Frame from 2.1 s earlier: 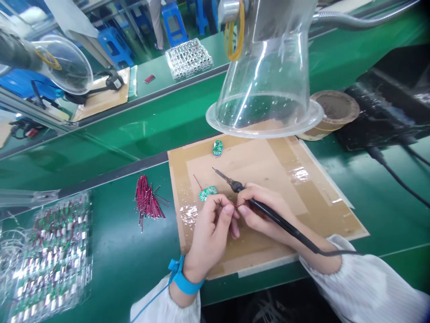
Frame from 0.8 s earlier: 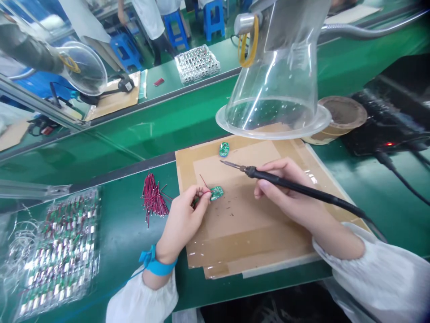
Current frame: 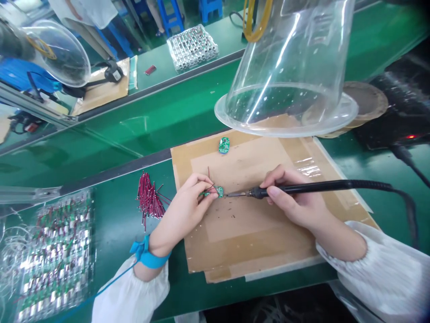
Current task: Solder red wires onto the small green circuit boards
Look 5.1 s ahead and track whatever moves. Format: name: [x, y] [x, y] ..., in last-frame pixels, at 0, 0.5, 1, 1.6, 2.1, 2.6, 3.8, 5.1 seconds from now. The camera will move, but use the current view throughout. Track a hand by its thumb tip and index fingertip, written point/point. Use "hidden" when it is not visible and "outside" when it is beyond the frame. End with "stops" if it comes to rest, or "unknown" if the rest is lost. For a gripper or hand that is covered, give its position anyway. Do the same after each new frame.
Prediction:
right hand: [267, 187]/[266, 189] [263, 188]/[263, 188] [261, 194]/[262, 192] [270, 187]/[269, 188] [271, 186]/[270, 188] [264, 189]/[264, 189] [263, 188]/[263, 188] [266, 186]/[266, 187]

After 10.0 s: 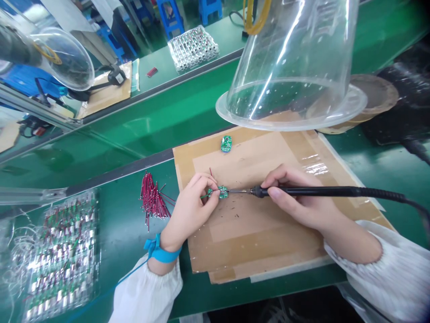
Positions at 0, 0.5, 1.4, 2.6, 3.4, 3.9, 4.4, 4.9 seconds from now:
black soldering iron: [288, 191] [288, 191] [298, 187] [295, 188] [295, 188] [291, 190] [289, 191] [291, 189]
right hand: [267, 189]/[267, 189] [267, 190]/[268, 190] [280, 181]/[278, 181] [276, 183]/[275, 185] [278, 183]/[277, 184] [271, 187]/[271, 187] [268, 189]/[268, 189] [270, 185]/[271, 186]

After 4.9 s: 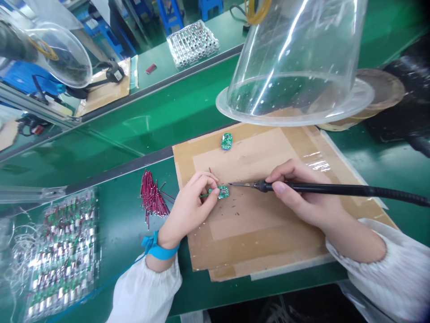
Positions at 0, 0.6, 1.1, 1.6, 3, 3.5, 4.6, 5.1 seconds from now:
black soldering iron: [293, 187] [308, 180] [298, 191] [294, 189] [299, 189] [301, 186] [294, 187] [296, 185]
right hand: [271, 183]/[272, 184] [290, 174]/[287, 173] [283, 186]/[278, 188] [276, 186]/[272, 188] [280, 180]/[279, 186] [283, 177]/[281, 182] [273, 179]/[274, 184] [277, 176]/[277, 183]

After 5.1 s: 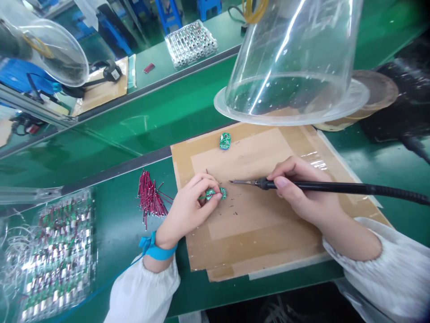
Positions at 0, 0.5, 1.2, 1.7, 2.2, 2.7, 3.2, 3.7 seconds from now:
black soldering iron: [294, 185] [295, 185] [296, 185] [293, 191] [286, 190] [286, 190] [288, 190] [291, 189]
right hand: [275, 176]/[275, 183] [277, 177]/[276, 182] [278, 176]/[278, 183] [274, 184]/[273, 188] [269, 184]/[269, 187] [266, 187]/[266, 187] [270, 183]/[269, 187] [272, 182]/[271, 186]

